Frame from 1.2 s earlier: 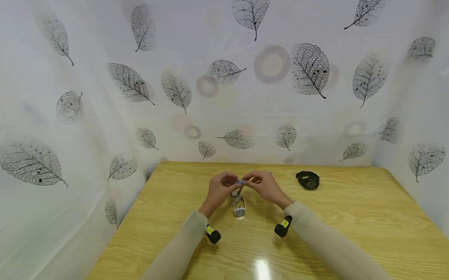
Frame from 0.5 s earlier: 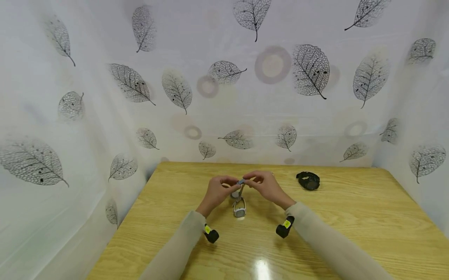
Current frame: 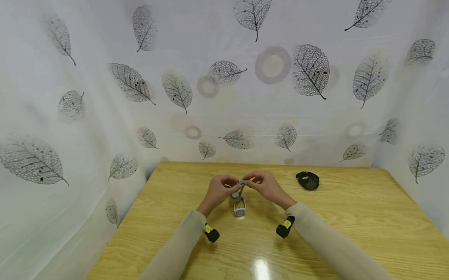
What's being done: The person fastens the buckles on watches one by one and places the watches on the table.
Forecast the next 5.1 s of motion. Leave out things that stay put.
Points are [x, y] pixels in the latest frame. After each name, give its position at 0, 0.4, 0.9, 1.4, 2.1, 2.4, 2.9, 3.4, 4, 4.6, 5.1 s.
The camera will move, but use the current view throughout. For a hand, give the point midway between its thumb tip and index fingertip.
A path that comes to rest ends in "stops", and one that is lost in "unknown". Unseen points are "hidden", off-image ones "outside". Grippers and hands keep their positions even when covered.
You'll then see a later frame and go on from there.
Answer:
gray-blue strap watch: [237, 189] [236, 190] [236, 189] [235, 189] [237, 189] [237, 189] [236, 188] [234, 179] [236, 179] [237, 181] [238, 183]
left hand: [241, 185] [241, 186] [240, 185] [241, 186] [241, 184] [241, 183] [240, 181] [234, 171] [235, 171] [234, 174] [235, 183]

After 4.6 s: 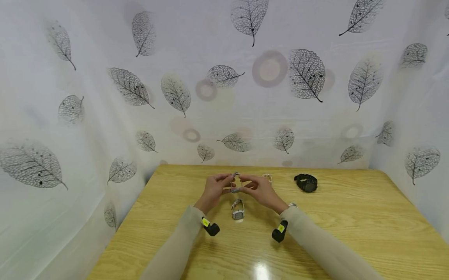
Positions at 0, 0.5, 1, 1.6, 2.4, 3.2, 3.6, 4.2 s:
left hand: [233, 176] [233, 185] [233, 184] [230, 179] stops
right hand: [240, 184] [239, 185] [239, 182] [234, 177] stops

